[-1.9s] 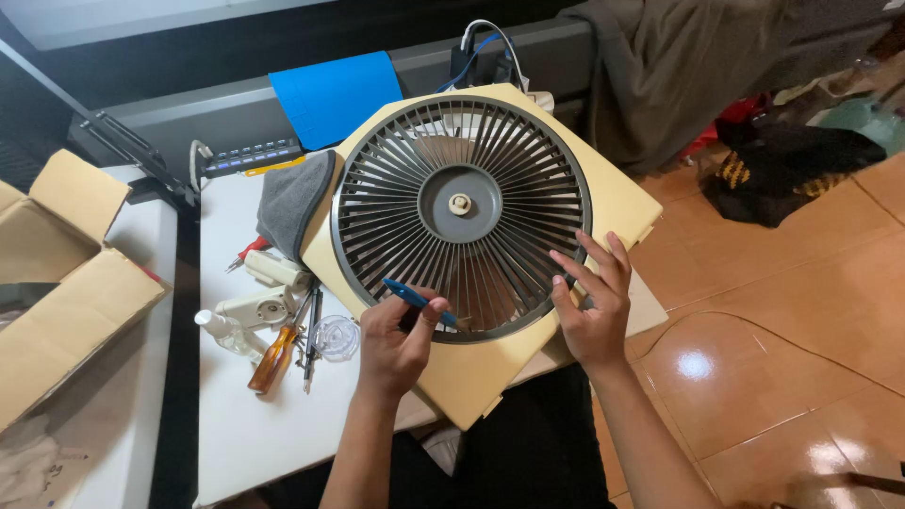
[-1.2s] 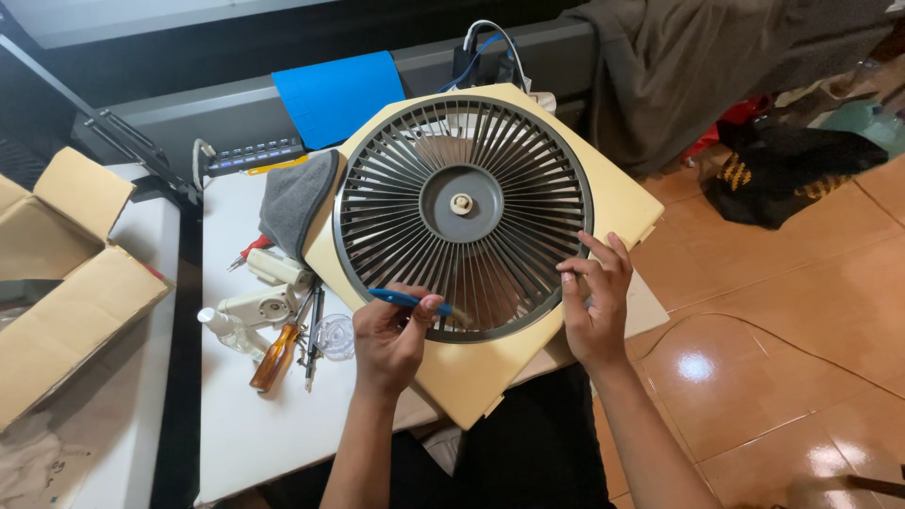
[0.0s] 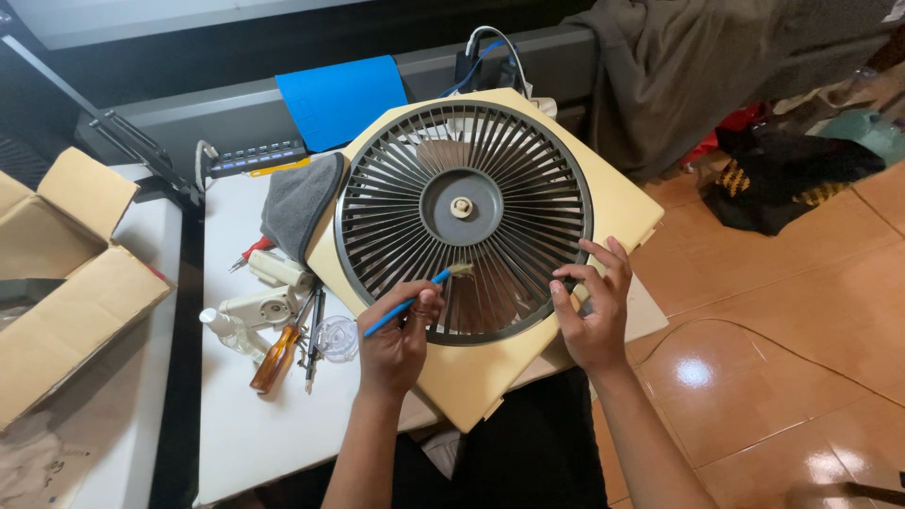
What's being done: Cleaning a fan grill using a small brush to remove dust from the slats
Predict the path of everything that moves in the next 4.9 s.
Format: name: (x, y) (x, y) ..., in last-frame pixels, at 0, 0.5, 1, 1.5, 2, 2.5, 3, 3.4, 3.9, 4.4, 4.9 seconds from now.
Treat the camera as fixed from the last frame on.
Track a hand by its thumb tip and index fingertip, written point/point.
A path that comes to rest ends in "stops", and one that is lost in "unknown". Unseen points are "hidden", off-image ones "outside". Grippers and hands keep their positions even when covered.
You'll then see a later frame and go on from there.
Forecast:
small blue-handled brush: (417, 298) (415, 301) (413, 313) (416, 319) (412, 320) (409, 311) (412, 310) (419, 307) (430, 302) (439, 319) (435, 316)
left hand: (426, 288)/(443, 295) (421, 285)/(441, 300) (410, 294)/(432, 320) (418, 294)/(433, 331) (406, 301)/(429, 332) (414, 297)/(435, 320) (423, 296)/(441, 315) (430, 298)/(450, 299) (443, 295)/(457, 282) (459, 306)/(467, 301) (452, 305)/(465, 311)

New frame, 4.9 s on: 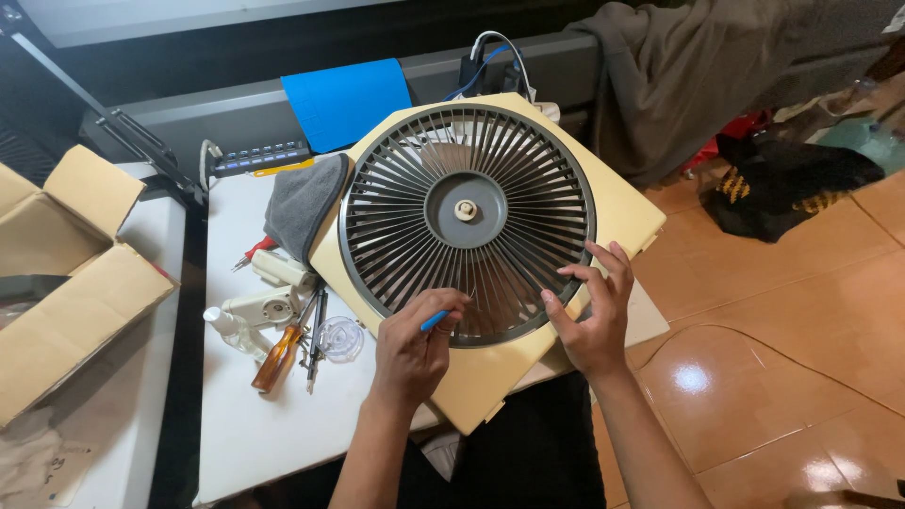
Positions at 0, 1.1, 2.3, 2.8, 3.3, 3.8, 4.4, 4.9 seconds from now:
small blue-handled brush: (438, 317) (437, 313) (422, 303) (404, 309) (420, 311) stops
left hand: (456, 306)/(469, 312) (444, 312)/(457, 323) (434, 293)/(444, 295) (404, 300)/(425, 315) (431, 304)/(444, 320) (436, 300)/(447, 307) (438, 307)/(448, 310) (447, 307)/(445, 307)

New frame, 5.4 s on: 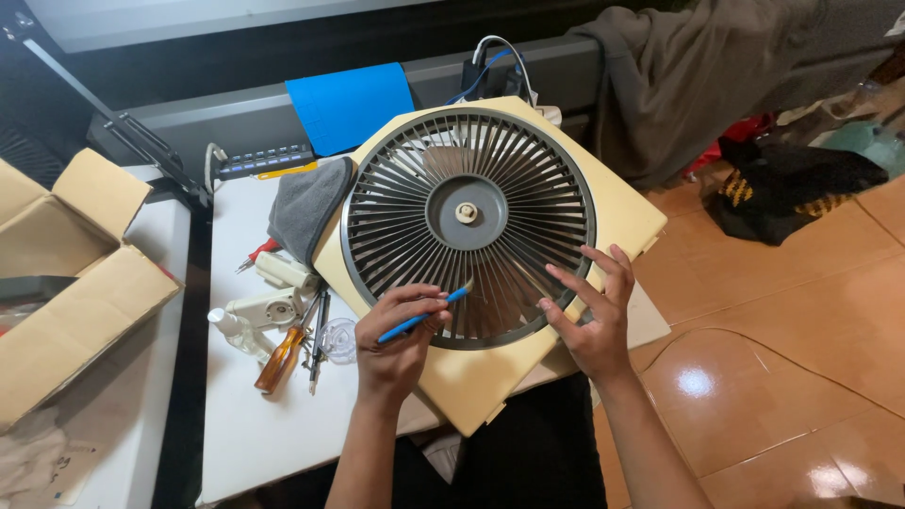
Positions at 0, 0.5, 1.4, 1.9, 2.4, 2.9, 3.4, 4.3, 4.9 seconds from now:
left hand: (449, 307)/(445, 306) (459, 310)/(457, 306) (449, 304)/(455, 311) (438, 308)/(445, 315) (443, 314)/(446, 322) (437, 301)/(439, 303) (421, 300)/(438, 312) (402, 299)/(419, 319) (416, 303)/(435, 323)
right hand: (540, 301)/(549, 271) (543, 299)/(557, 290) stops

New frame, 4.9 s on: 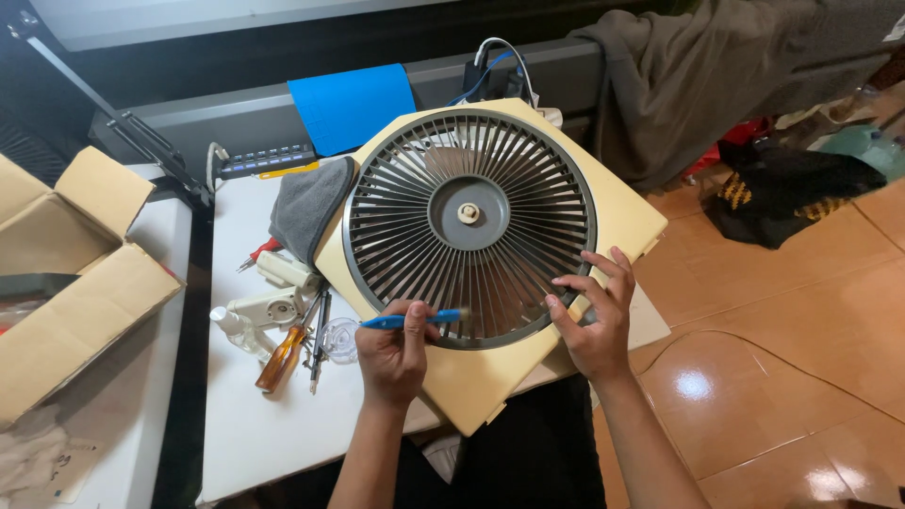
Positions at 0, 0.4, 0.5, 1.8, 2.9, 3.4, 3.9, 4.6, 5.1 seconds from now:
small blue-handled brush: (416, 320) (419, 312) (420, 317) (427, 324) (420, 313) (429, 308) (422, 327) (394, 322) (406, 327)
left hand: (418, 303)/(437, 323) (423, 304)/(438, 315) (419, 307)/(438, 317) (426, 311)/(443, 327) (421, 305)/(439, 310) (442, 303)/(452, 294) (424, 308)/(441, 331) (377, 303)/(411, 331) (398, 309)/(419, 332)

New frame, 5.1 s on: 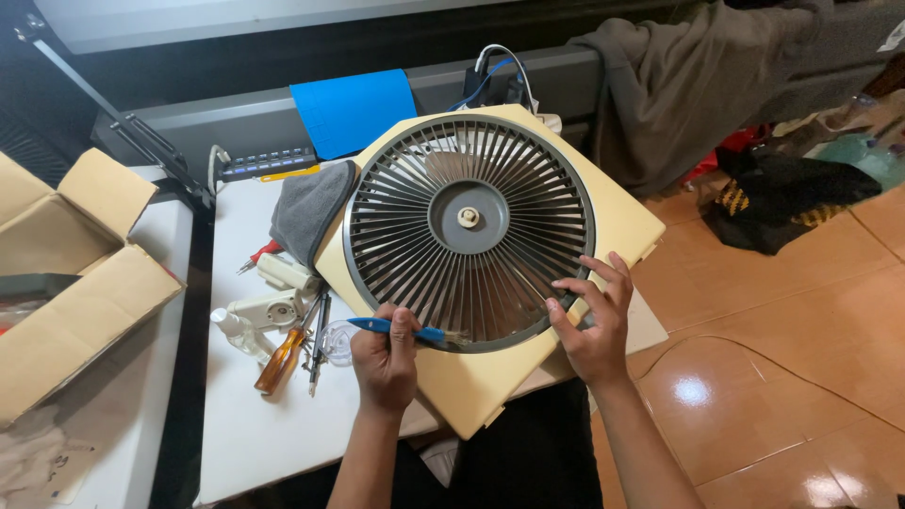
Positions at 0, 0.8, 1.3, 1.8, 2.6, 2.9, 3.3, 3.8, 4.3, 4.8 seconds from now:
small blue-handled brush: (406, 329) (422, 310) (416, 325) (418, 332) (411, 343) (420, 330) (424, 325) (406, 345) (388, 341) (398, 350)
left hand: (398, 312)/(419, 334) (429, 305)/(437, 296) (412, 312)/(428, 326) (405, 311)/(428, 335) (399, 314)/(426, 341) (440, 312)/(446, 320) (451, 314)/(449, 303) (403, 310)/(429, 340) (374, 317)/(405, 333) (390, 332)/(405, 353)

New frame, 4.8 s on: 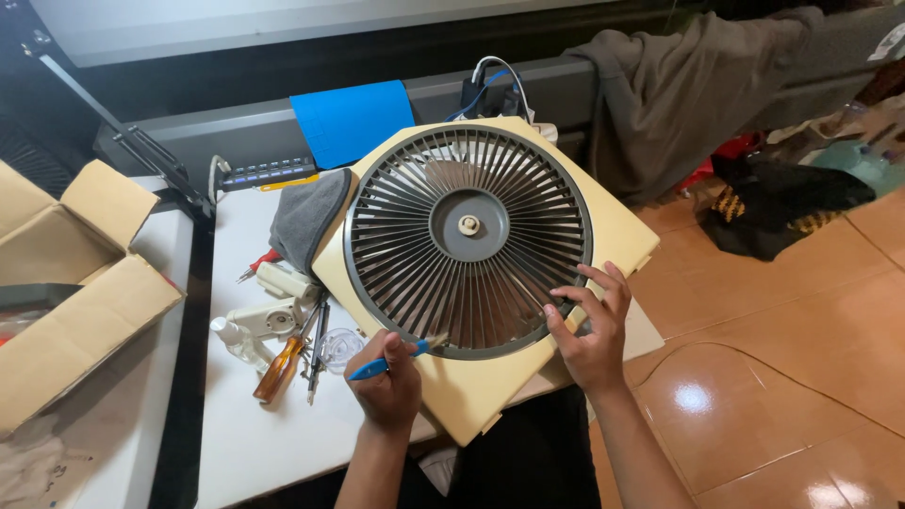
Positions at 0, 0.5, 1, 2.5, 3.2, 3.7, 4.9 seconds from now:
small blue-handled brush: (397, 358) (409, 348) (424, 349) (431, 323) (428, 326) (412, 344) (384, 345)
left hand: (389, 340)/(405, 361) (401, 334)/(428, 334) (424, 344)/(441, 331) (441, 329)/(447, 314) (439, 326)/(446, 313) (408, 330)/(427, 344) (357, 332)/(388, 343)

